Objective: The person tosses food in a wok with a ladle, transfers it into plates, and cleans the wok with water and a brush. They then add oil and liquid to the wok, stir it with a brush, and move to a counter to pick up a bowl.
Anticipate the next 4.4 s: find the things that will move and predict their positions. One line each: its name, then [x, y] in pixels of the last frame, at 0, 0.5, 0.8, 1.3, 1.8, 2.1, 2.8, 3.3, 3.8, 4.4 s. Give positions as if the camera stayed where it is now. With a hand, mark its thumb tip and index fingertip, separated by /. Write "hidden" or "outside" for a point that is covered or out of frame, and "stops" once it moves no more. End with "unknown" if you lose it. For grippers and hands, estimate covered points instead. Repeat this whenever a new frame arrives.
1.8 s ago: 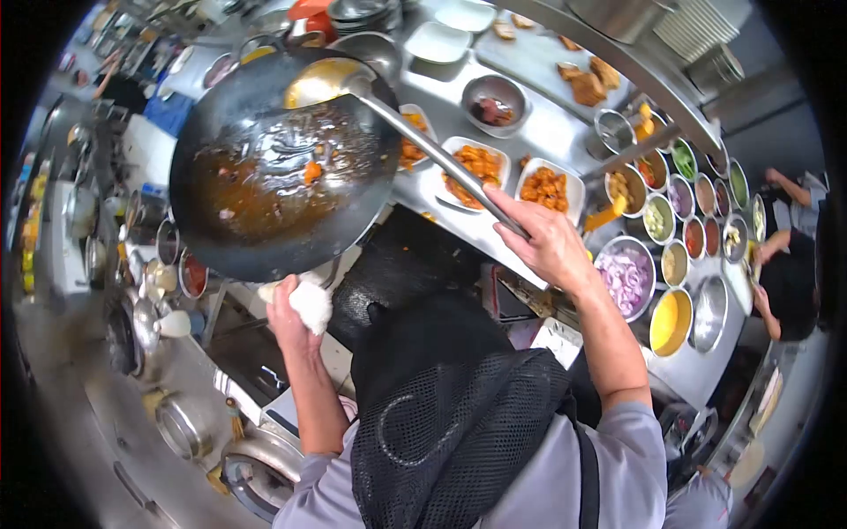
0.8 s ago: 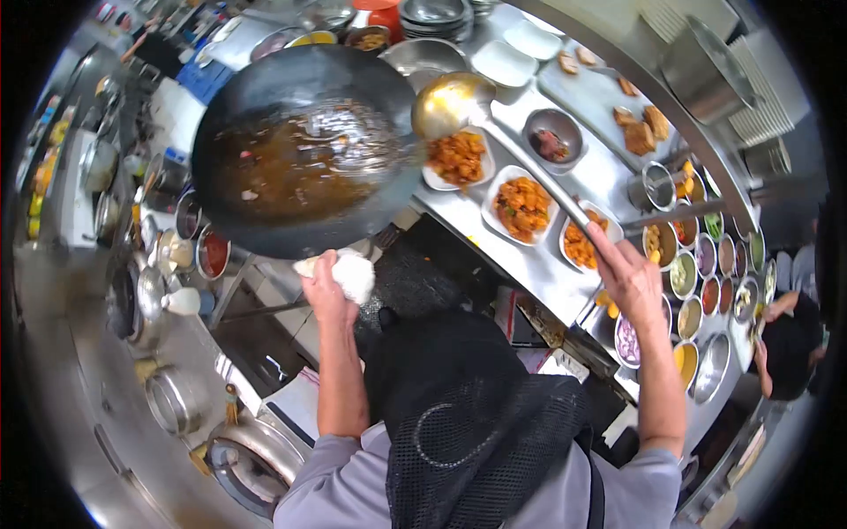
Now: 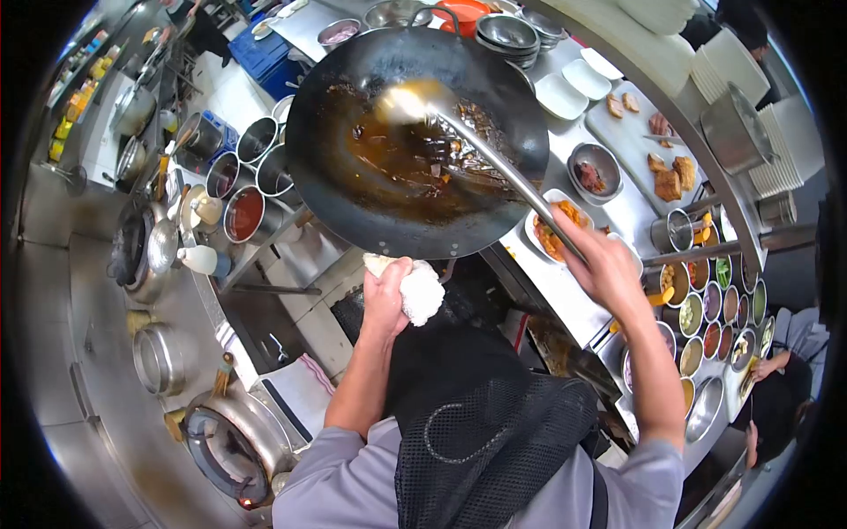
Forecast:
large black wok: [417, 143] [420, 147] [439, 153] [459, 148] [460, 160] [432, 187] [321, 200] [308, 173] [317, 163] [329, 181]
long metal ladle with wooden handle: [487, 156] [567, 216] [533, 244] [614, 283] [611, 245] [518, 252] [377, 241] [356, 213] [365, 207] [376, 220]
folded white cloth: [416, 290] [414, 290] [406, 299] [417, 287] [402, 291] [368, 338] [315, 351] [287, 315] [288, 304] [301, 320]
small metal tongs: hidden hidden hidden hidden hidden hidden hidden [646, 219] [628, 230] [609, 225]
left hand: [407, 255]/[404, 249] [402, 257]/[397, 249] [396, 264]/[396, 261] [414, 252]/[411, 241] [402, 253]/[404, 250] [367, 303]/[370, 301] [304, 324]/[311, 319] [276, 286]/[289, 285] [276, 272]/[285, 273] [290, 289]/[298, 292]
right hand: [568, 249]/[558, 208] [623, 315]/[621, 278] [570, 339]/[575, 304] [660, 371]/[653, 336] [632, 355]/[642, 323] [532, 294]/[520, 262] [671, 219]/[670, 219] [652, 231]/[654, 231] [643, 235]/[645, 234] [619, 221]/[623, 217]

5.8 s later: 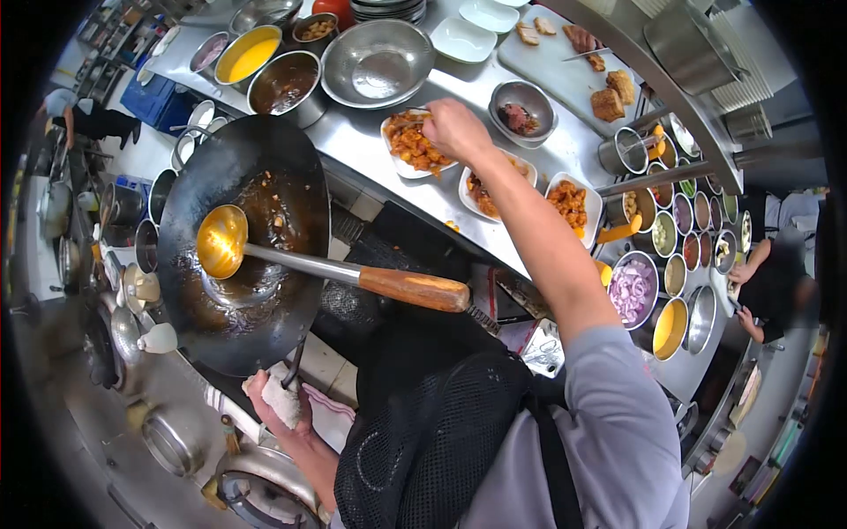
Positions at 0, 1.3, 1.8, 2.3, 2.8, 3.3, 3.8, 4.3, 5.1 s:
large black wok: [244, 246] [249, 246] [241, 240] [256, 228] [263, 215] [269, 222] [270, 239] [255, 250] [236, 272]
long metal ladle with wooden handle: [318, 267] [317, 264] [313, 263] [321, 249] [331, 244] [344, 254] [352, 254] [335, 257] [298, 258]
folded white cloth: [281, 397] [274, 390] [274, 386] [277, 383] [279, 382] [290, 391] [298, 398] [291, 403] [279, 416]
small metal tongs: [418, 114] [447, 137] [527, 163] [522, 184] [608, 208] [604, 187] [474, 123] [543, 132] hidden
left hand: [256, 370]/[258, 370] [248, 365]/[254, 362] [249, 359]/[258, 356] [258, 355]/[269, 353] [259, 350]/[273, 347] [270, 361]/[282, 359] [275, 370]/[279, 369] [268, 376]/[276, 376] [263, 398]/[270, 390]
right hand: [430, 117]/[432, 108] [472, 141]/[469, 125] [546, 173]/[548, 161] [530, 197]/[533, 179] [624, 221]/[625, 210] [615, 194]/[612, 181] [493, 127]/[489, 115] [549, 152]/[551, 137] [660, 171]/[663, 168]

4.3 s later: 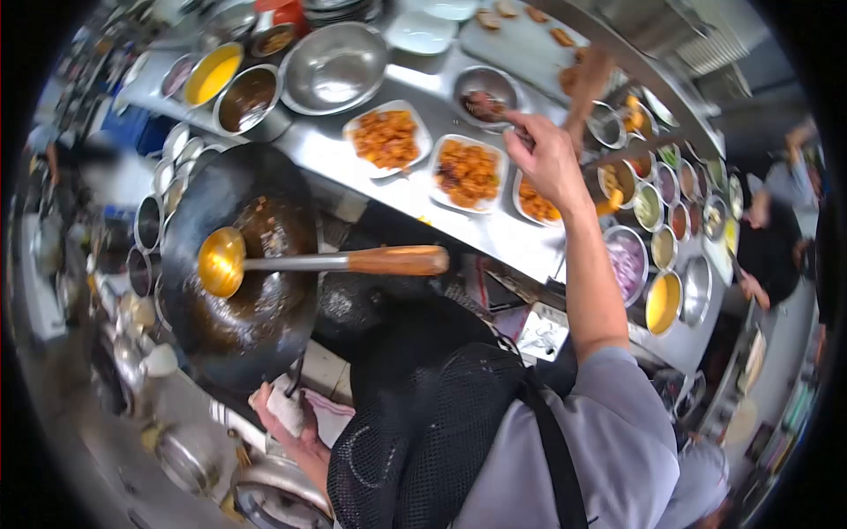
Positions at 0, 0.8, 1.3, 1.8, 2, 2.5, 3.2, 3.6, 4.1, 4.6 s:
large black wok: [238, 264] [223, 287] [193, 336] [200, 411] [209, 446] [252, 494] [277, 508] stops
long metal ladle with wooden handle: [312, 263] [278, 268] [229, 306] [206, 450] [215, 470] [223, 498] [205, 499] [221, 505] [173, 475] [175, 474]
folded white cloth: [285, 409] [277, 423] [274, 456] [276, 498] [278, 508] [296, 504] [284, 482] [330, 493] [348, 477] [348, 480]
left hand: [260, 384]/[268, 384] [259, 406]/[265, 398] [245, 445]/[248, 436] [277, 482]/[256, 483] [280, 495]/[263, 493] [291, 508]/[292, 502] [287, 492]/[289, 488] [332, 500]/[345, 499] [345, 473]/[352, 480] outside
right hand: [509, 135]/[510, 120] [637, 143]/[640, 140] [657, 171]/[661, 171] [223, 444]/[240, 419] [231, 461]/[243, 451] [229, 489]/[233, 480] [203, 480]/[199, 478] [222, 503]/[224, 499] [174, 458]/[167, 456] [169, 465]/[172, 465]

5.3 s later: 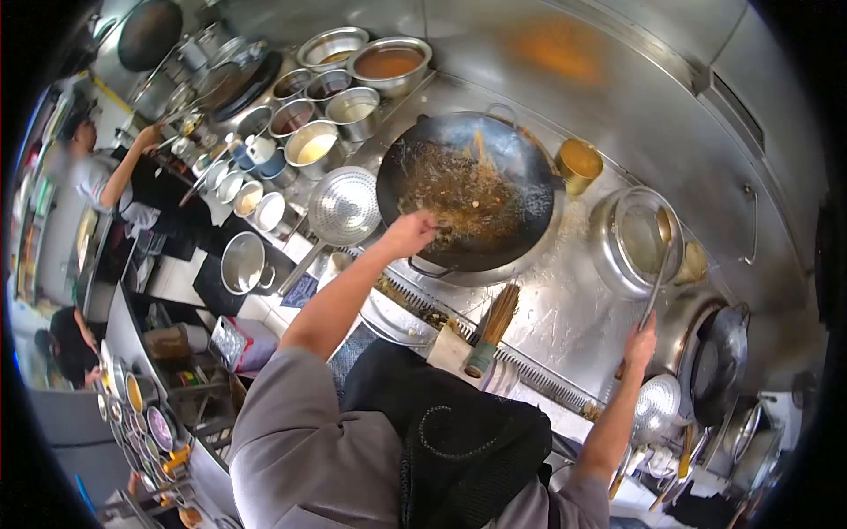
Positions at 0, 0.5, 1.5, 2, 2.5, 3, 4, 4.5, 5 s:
long metal ladle with wooden handle: [658, 280] [652, 305] [648, 285] [584, 281] [422, 216] [314, 195] [309, 222] [325, 223] [332, 194]
bamboo wok brush with green grip: [492, 331] [492, 331] [492, 331] [492, 331] [515, 319] [545, 303] [448, 198] [468, 187] [461, 185]
left hand: [432, 230]/[429, 221] [436, 204]/[436, 198] [447, 274]/[443, 259] [456, 278]/[451, 261] [417, 292]/[421, 258] [296, 203]/[298, 196] [291, 214]/[290, 211] [292, 213]/[292, 214] [307, 205]/[305, 202]
right hand: [638, 318]/[654, 306] [658, 338]/[649, 326] [643, 297]/[640, 301] [601, 313]/[600, 316] [451, 262]/[451, 253] [521, 316]/[525, 317] [452, 216]/[459, 211] [478, 199]/[480, 173] [471, 210]/[480, 186]

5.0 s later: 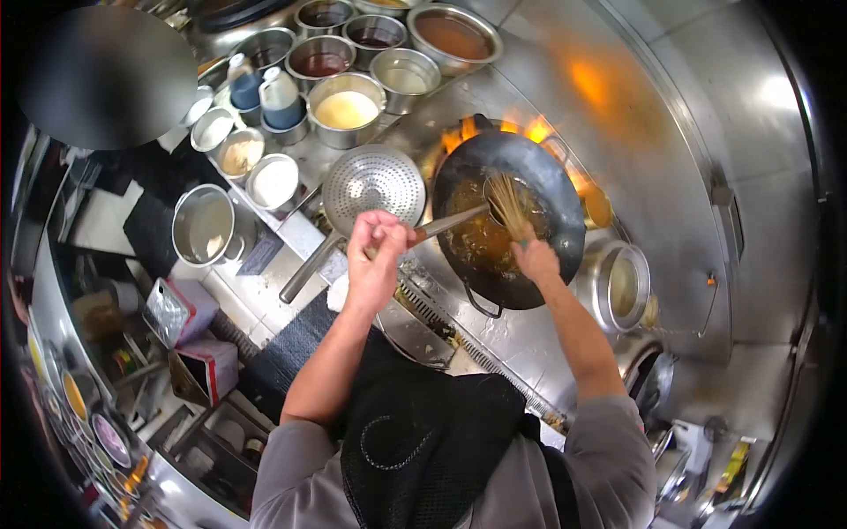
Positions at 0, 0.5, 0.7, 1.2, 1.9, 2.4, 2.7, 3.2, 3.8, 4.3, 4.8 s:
long metal ladle with wooden handle: [443, 225] [464, 244] [491, 261] [491, 253] [459, 250] [467, 271] [458, 275] [461, 266] [465, 255] [463, 252] [469, 266]
bamboo wok brush with green grip: [510, 212] [506, 255] [515, 246] [506, 249] [504, 236] [512, 228] [555, 198] [506, 232] [508, 232] [485, 238] [482, 225]
left hand: [400, 226]/[391, 217] [431, 270]/[420, 256] [463, 310]/[458, 305] [455, 297]/[447, 290] [402, 290]/[402, 267] [414, 303]/[413, 282] [404, 305]/[403, 290] [415, 299]/[410, 281] [417, 297]/[414, 274] [408, 279]/[413, 288] [416, 298]/[434, 311]
right hand: [516, 242]/[528, 220] [513, 266]/[518, 250] [516, 271]/[524, 253] [517, 275]/[523, 258] [517, 264]/[522, 240] [527, 251]/[535, 229] [550, 229]/[570, 209] [529, 254]/[533, 229] [511, 253]/[515, 241] [498, 276]/[508, 245] [498, 269]/[507, 237]

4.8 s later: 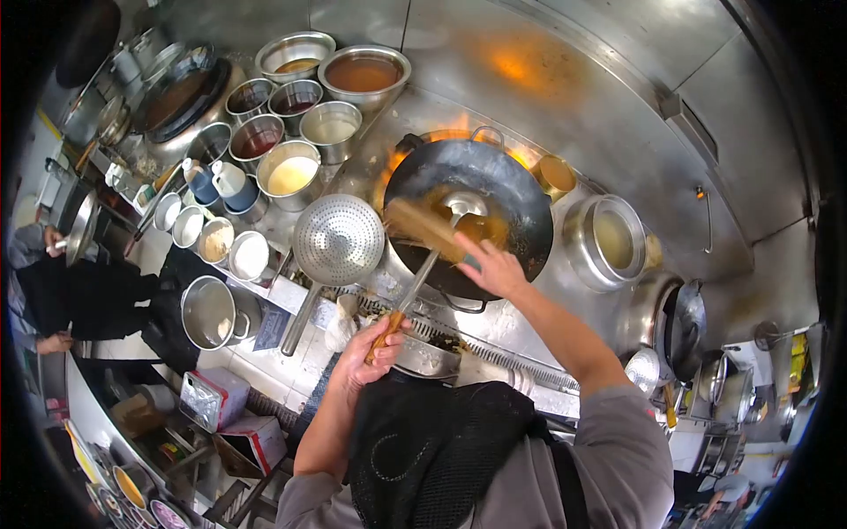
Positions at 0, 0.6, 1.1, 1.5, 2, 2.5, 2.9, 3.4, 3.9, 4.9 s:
long metal ladle with wooden handle: [423, 271] [426, 255] [423, 228] [465, 260] [430, 279] [431, 281] [468, 262] [489, 278] [534, 358] hidden
bamboo wok brush with green grip: [431, 231] [588, 152] [628, 149] [522, 270] [480, 257] [530, 224] [596, 215] [768, 231] [638, 335] [458, 240]
left hand: [385, 315]/[407, 322] [401, 330]/[394, 316] [360, 310]/[353, 289] [388, 334]/[386, 309] [409, 342]/[412, 334] [381, 336]/[377, 314] [418, 345]/[416, 320] [396, 340]/[403, 316] [485, 412]/[485, 388] [351, 325]/[327, 301]
right hand: [462, 265]/[458, 233] [572, 186]/[589, 170] [645, 192]/[662, 160] [563, 294]/[557, 265] [491, 291]/[506, 258] [542, 249]/[554, 222] [570, 253]/[600, 235] [738, 268]/[762, 259] [626, 363]/[637, 353] [466, 246]/[470, 234]

